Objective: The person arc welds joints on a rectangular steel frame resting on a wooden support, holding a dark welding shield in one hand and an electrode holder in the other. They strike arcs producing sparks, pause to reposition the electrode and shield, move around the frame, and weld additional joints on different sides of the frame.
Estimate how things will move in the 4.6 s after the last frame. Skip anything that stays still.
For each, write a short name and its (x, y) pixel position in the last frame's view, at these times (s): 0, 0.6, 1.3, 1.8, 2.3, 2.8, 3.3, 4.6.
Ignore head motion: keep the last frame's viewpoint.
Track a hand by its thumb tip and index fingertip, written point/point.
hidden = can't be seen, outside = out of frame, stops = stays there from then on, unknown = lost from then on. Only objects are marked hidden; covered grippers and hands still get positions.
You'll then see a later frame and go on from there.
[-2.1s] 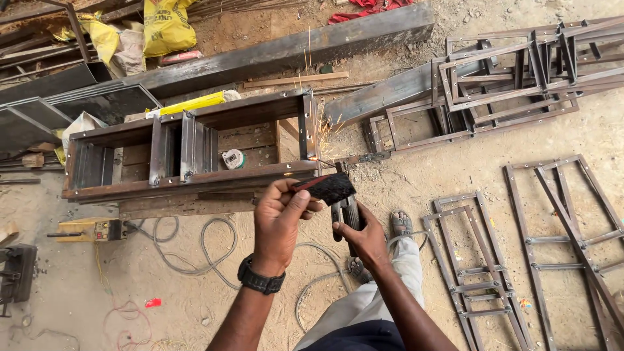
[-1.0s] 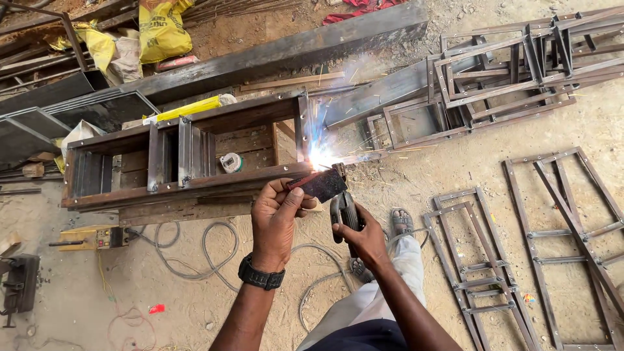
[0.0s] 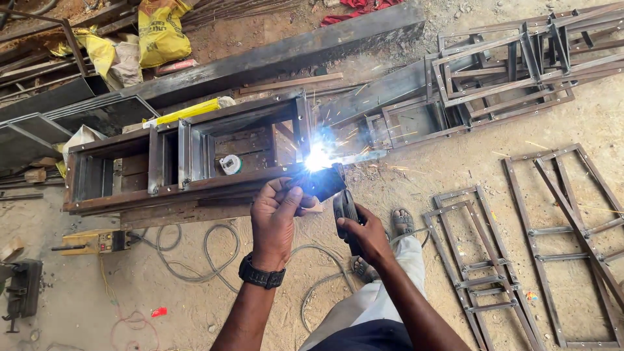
dark welding shield glass: (323, 183) (262, 165) (319, 185) (318, 185) (316, 186) (317, 189) stops
black electrode holder: (346, 209) (341, 204) (340, 212) (339, 212) (338, 213) (337, 214) stops
left hand: (297, 190)/(296, 182) (253, 182)/(249, 179) (295, 190)/(294, 183) (294, 190)/(293, 184) (293, 191)/(293, 185) (294, 192)/(294, 187) stops
right hand: (341, 222)/(343, 207) (336, 225)/(350, 202) (331, 228)/(345, 203) (331, 227)/(344, 203) (333, 228)/(343, 204) (331, 230)/(342, 205) (328, 233)/(341, 207) (321, 238)/(347, 205)

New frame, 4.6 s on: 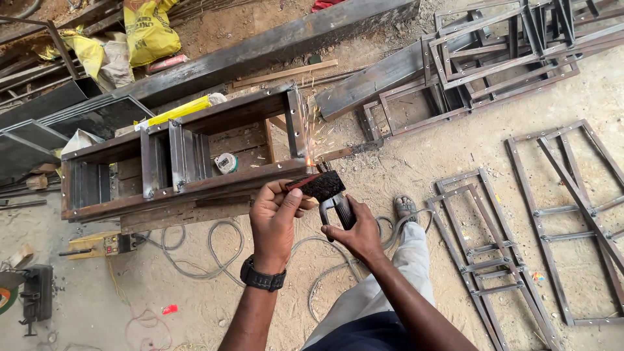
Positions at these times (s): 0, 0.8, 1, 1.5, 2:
dark welding shield glass: (321, 185) (321, 186) (317, 184) (258, 171) (327, 182)
left hand: (294, 191)/(293, 184) (297, 191)/(296, 186) (295, 190)/(295, 184) (247, 191)/(242, 188) (304, 190)/(303, 183)

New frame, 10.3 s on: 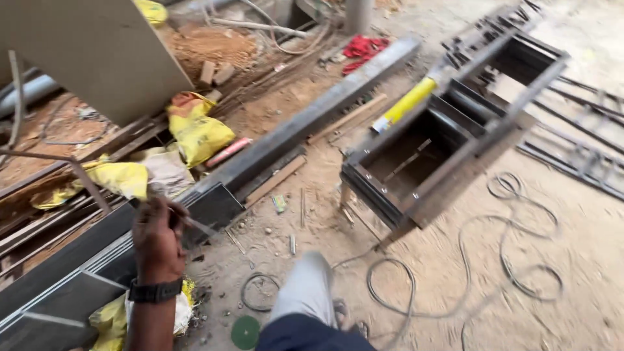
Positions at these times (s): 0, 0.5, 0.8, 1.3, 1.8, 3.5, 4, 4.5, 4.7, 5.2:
dark welding shield glass: hidden hidden hidden hidden hidden hidden hidden (278, 212) (292, 184) (348, 198)
black electrode holder: hidden hidden hidden (319, 316) (320, 315) hidden hidden outside (350, 333) (358, 306)
long welding electrode rod: (200, 226) (281, 252) (297, 206) (299, 202) (308, 213) hidden hidden (409, 312) (404, 264) (386, 261)
left hand: (160, 199)/(175, 209) (267, 261)/(271, 274) (281, 208)/(284, 214) (302, 212)/(303, 209) (308, 226)/(309, 222) unknown

